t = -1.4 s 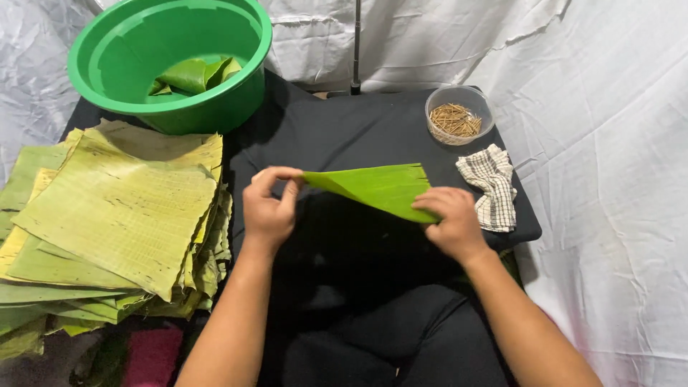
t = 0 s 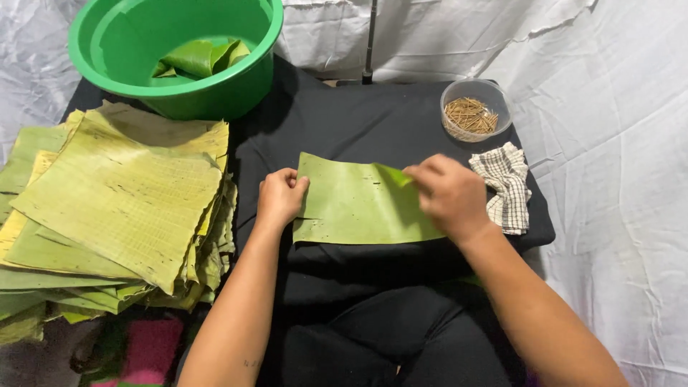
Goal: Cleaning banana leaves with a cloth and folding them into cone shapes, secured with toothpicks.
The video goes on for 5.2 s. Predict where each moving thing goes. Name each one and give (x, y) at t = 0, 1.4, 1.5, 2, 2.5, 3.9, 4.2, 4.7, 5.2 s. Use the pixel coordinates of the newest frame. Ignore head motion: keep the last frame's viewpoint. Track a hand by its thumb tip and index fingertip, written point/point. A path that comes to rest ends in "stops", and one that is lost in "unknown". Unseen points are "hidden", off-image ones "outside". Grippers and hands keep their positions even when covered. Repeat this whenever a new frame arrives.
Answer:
green banana leaf: (365, 204) (386, 242) (387, 238) (414, 204) (384, 178) (430, 86) (431, 88) (434, 86) (401, 141)
toothpick: hidden hidden hidden hidden hidden hidden hidden (487, 113) (434, 180)
left hand: (305, 182)/(302, 182) (352, 300)/(368, 235) (358, 296)/(364, 236) (381, 268)/(387, 197) (362, 205)/(386, 210) (423, 114)/(427, 122) (424, 114)/(426, 122) (423, 116)/(430, 122) (393, 175)/(402, 178)
right hand: (418, 178)/(409, 173) (393, 204)/(379, 196) (392, 202)/(379, 196) (413, 175)/(410, 166) (380, 214)/(423, 158) (468, 133)/(468, 131) (469, 133)/(468, 133) (490, 127)/(484, 127) (454, 188)/(445, 184)

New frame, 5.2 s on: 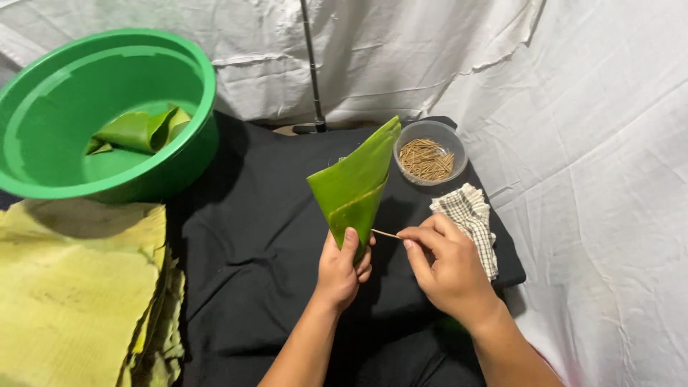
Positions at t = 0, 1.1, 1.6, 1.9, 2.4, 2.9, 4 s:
green banana leaf: (353, 188) (341, 222) (354, 226) (352, 226) (354, 226) (341, 224) (303, 230)
toothpick: (387, 234) (365, 270) (365, 276) (361, 277) (351, 277) (336, 276) hidden
left hand: (348, 226)/(360, 225) (310, 258)/(356, 272) (321, 265)/(349, 243) (323, 262)/(347, 238) (320, 263)/(346, 237) (319, 265)/(335, 234) (291, 302)/(259, 264)
right hand: (408, 242)/(400, 238) (376, 271)/(371, 271) (372, 276)/(372, 277) (369, 278)/(366, 281) (365, 279)/(366, 282) (354, 279)/(366, 248) (302, 293)/(301, 263)

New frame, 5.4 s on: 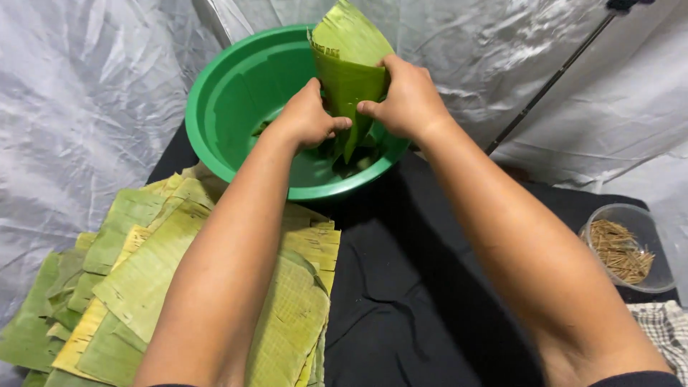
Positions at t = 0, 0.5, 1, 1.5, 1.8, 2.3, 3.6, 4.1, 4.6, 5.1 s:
green banana leaf: (350, 75) (347, 104) (348, 107) (353, 114) (355, 133) stops
yellow-green banana leaf: (220, 296) (220, 296) (220, 296) (220, 296) (220, 296) (220, 296) (256, 297) (306, 324) (493, 336) (498, 338)
checkered cloth: (663, 331) (663, 331) (663, 331) (663, 331) (663, 331) (663, 331) (663, 331) (663, 331) (663, 331) (609, 315)
left hand: (345, 125)/(330, 98) (340, 143)/(337, 123) (333, 141)/(327, 131) (308, 114)/(308, 109) (216, 258)/(214, 262) outside (168, 284)/(159, 285) (180, 338)/(202, 305) (389, 335)/(407, 302) (397, 321)/(403, 294)
right hand: (369, 109)/(381, 77) (364, 115)/(382, 99) (379, 114)/(378, 87) (385, 100)/(387, 85) (398, 252)/(397, 248) (300, 385)/(286, 375) (343, 324)/(347, 314) (409, 323)/(402, 305) (571, 351)/(565, 321) (597, 331)/(609, 306)

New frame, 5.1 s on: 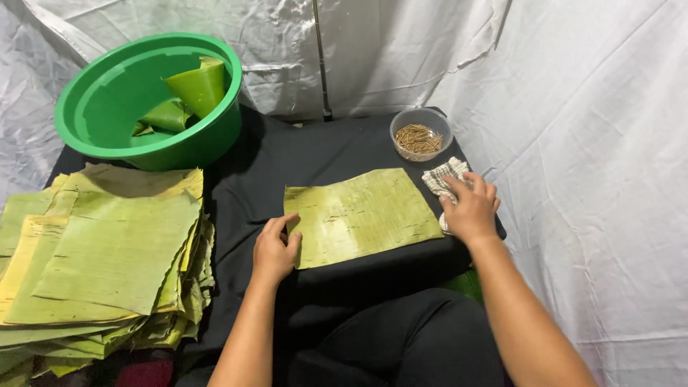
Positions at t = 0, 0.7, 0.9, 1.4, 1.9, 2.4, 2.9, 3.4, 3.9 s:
checkered cloth: (448, 188) (312, 222) (350, 214) (409, 197) (336, 197) (367, 193) (382, 212) (423, 202) (343, 215)
right hand: (442, 201)/(444, 181) (303, 234)/(305, 211) (354, 219)/(343, 201) (414, 198)/(408, 180) (342, 212)/(326, 192) (379, 213)/(355, 186) (393, 225)/(374, 206) (438, 210)/(420, 193) (352, 229)/(330, 211)

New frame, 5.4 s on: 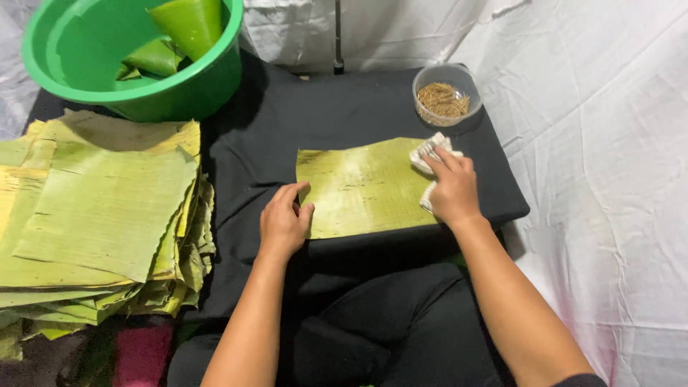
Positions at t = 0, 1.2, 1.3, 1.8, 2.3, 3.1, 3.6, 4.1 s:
checkered cloth: (432, 164) (375, 175) (395, 179) (355, 195) (429, 178) (435, 167) (340, 178) (438, 170)
right hand: (442, 181)/(424, 158) (387, 185)/(368, 171) (408, 189)/(387, 175) (369, 215)/(343, 187) (444, 192)/(427, 167) (448, 176)/(432, 160) (352, 193)/(334, 172) (453, 175)/(438, 160)

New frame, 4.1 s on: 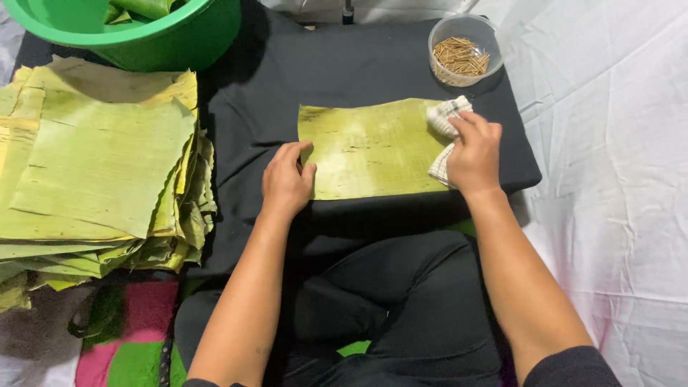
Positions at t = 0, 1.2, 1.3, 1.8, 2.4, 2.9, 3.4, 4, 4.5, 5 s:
checkered cloth: (447, 133) (305, 136) (300, 129) (358, 140) (249, 104) (346, 129) (282, 119) (347, 129) (300, 108) (353, 130)
left hand: (312, 168)/(309, 146) (316, 170)/(318, 143) (301, 151)/(303, 129) (376, 167)/(373, 144) (262, 134)/(254, 91) (366, 157)/(363, 130) (282, 132)/(273, 101) (364, 151)/(361, 127) (312, 124)/(299, 87) (368, 149)/(367, 127)
right hand: (463, 139)/(448, 123) (423, 154)/(419, 129) stops

